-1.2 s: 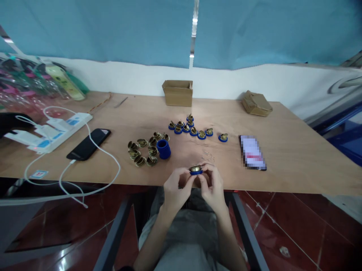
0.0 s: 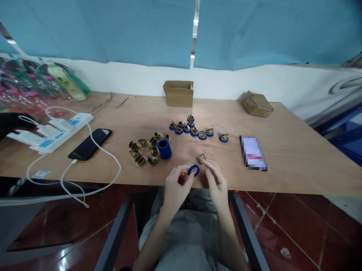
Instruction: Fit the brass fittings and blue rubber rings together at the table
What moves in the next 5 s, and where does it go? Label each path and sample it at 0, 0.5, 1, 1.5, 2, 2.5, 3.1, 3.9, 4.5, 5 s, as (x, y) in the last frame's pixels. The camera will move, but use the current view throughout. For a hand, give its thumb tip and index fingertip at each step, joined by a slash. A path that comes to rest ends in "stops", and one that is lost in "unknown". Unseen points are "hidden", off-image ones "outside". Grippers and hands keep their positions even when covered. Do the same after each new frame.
brass fitting: (201, 159) (194, 164) (192, 170) (194, 168) (193, 169) (193, 169) (195, 173) (188, 169) (174, 169) (149, 174)
left hand: (193, 172)/(192, 170) (189, 166)/(193, 170) (188, 164)/(191, 174) (195, 170)/(192, 174) (194, 171)/(194, 166) (193, 171)/(194, 165) (195, 176)/(197, 168) (187, 173)/(189, 164) (175, 172)/(177, 163) (154, 173)/(152, 167)
right hand: (208, 169)/(201, 161) (198, 178)/(188, 175) (201, 175)/(193, 175) (199, 170)/(196, 166) (200, 171)/(196, 165) (197, 173)/(195, 177) (201, 175)/(203, 188) (208, 163)/(206, 158) (195, 170)/(190, 166) (196, 168)/(191, 167)

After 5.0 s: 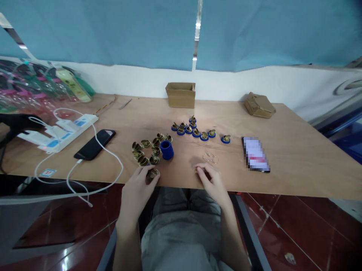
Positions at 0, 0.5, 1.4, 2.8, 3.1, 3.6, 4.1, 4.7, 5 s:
brass fitting: (152, 174) (148, 161) hidden (150, 161) stops
blue rubber ring: hidden hidden (162, 161) (165, 145) stops
brass fitting: (204, 135) (204, 135) (204, 135) (204, 135) (204, 135) (195, 170) (194, 178) (191, 179) (190, 181)
blue rubber ring: (205, 139) (205, 139) (205, 139) (205, 139) (204, 139) (194, 167) (193, 175) (189, 176) (189, 177)
left hand: (156, 174)/(154, 167) (154, 160)/(148, 153) (156, 160)/(159, 154) (189, 170)/(193, 169) (185, 169)/(189, 168) (200, 171)/(200, 164) (197, 181)/(193, 176) (194, 180)/(190, 177) (193, 181)/(191, 177)
right hand: (198, 168)/(193, 168) (198, 168)/(193, 168) (198, 169)/(193, 170) (207, 137)/(209, 135) (206, 134)/(206, 136) (199, 172)/(200, 172) (200, 179)/(198, 174) (199, 182)/(195, 175) (197, 181)/(195, 176)

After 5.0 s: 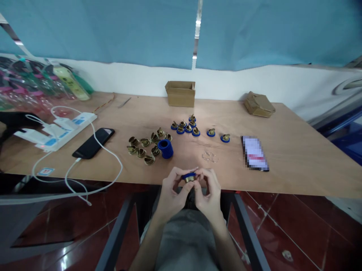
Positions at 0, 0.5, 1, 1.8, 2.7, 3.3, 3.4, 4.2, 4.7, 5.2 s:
brass fitting: (190, 179) (192, 178) (198, 170) (194, 170) (193, 170) (203, 165) (205, 164) (203, 167) stops
blue rubber ring: (189, 175) (191, 174) (198, 174) (194, 175) (193, 176) (197, 174) (199, 175) (164, 139) stops
left hand: (193, 180)/(191, 176) (193, 179)/(195, 171) (188, 175)/(192, 171) (184, 175)/(188, 173) (185, 176)/(187, 173) (191, 175)/(191, 173) (193, 176)/(193, 174) (158, 138)/(159, 139) (160, 138)/(160, 139) (186, 161)/(187, 157)
right hand: (196, 179)/(195, 174) (197, 179)/(197, 175) (201, 178)/(201, 173) (198, 178)/(200, 174) (196, 179)/(198, 176) (209, 167)/(213, 168) (210, 166)/(214, 168) (208, 167)/(211, 168) (207, 167)/(210, 168) (206, 169)/(208, 170)

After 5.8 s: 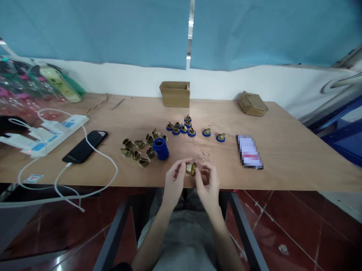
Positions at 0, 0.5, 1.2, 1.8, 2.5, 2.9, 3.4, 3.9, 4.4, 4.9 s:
brass fitting: (191, 169) (192, 172) (195, 171) (198, 170) (182, 169) (167, 166) (141, 164) stops
brass fitting: (221, 136) (221, 136) (221, 136) (221, 136) (221, 136) (221, 136) (221, 136) (221, 138) (194, 159) (190, 171)
blue rubber ring: (220, 139) (220, 139) (220, 139) (220, 139) (220, 139) (220, 139) (220, 139) (219, 141) (193, 156) (190, 167)
left hand: (186, 162)/(190, 161) (190, 167)/(194, 166) (192, 169)/(195, 167) (194, 171)/(199, 169) (185, 171)/(185, 165) (171, 169)/(166, 160) (145, 165)/(135, 155) (158, 166)/(157, 161) (193, 163)/(194, 155) (189, 173)/(193, 165)
right hand: (197, 170)/(199, 165) (195, 170)/(196, 170) (196, 171)/(195, 170) (197, 170)/(200, 181) (205, 159)/(203, 157) (205, 160)/(203, 160) (210, 155)/(209, 153) (223, 139)/(218, 138) (195, 161)/(196, 162) (195, 173)/(196, 164)

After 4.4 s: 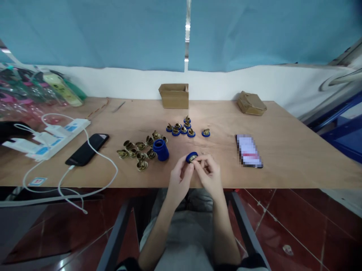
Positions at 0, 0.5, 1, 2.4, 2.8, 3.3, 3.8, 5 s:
brass fitting: (193, 159) (189, 170) (186, 171) (192, 165) (190, 164) (189, 164) (193, 162) (197, 159)
blue rubber ring: (191, 156) (189, 166) (187, 167) (192, 168) (190, 167) (190, 170) (192, 170) (159, 143)
left hand: (192, 163)/(194, 155) (188, 173)/(192, 165) (186, 175)/(190, 164) (187, 170)/(189, 165) (183, 169)/(183, 165) (182, 170)/(184, 168) (186, 169)/(188, 167) (152, 138)/(152, 139)
right hand: (195, 161)/(195, 162) (194, 173)/(195, 164) (194, 172)/(194, 166) (196, 170)/(193, 167) (194, 170)/(194, 164) (191, 171)/(194, 169) (199, 164)/(198, 161) (202, 160)/(200, 159)

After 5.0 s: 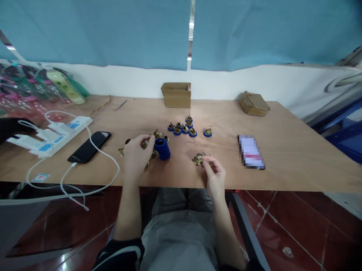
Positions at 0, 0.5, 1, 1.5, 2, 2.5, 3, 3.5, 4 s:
brass fitting: (199, 160) (191, 162) (189, 165) (191, 166) (194, 170) (192, 169) (180, 171) (158, 173) (147, 170)
left hand: (153, 137)/(154, 138) (185, 161)/(190, 157) (189, 169)/(190, 158) (189, 171)/(191, 159) (192, 175)/(198, 162) (190, 173)/(195, 162) (184, 171)/(184, 164) (163, 170)/(163, 166) (154, 168)/(138, 158)
right hand: (203, 161)/(201, 159) (197, 168)/(194, 163) (194, 167)/(195, 166) (195, 167)/(193, 170) (196, 167)/(198, 175) (194, 167)/(196, 177) (204, 160)/(202, 161) (200, 162)/(199, 163) (210, 152)/(209, 148)

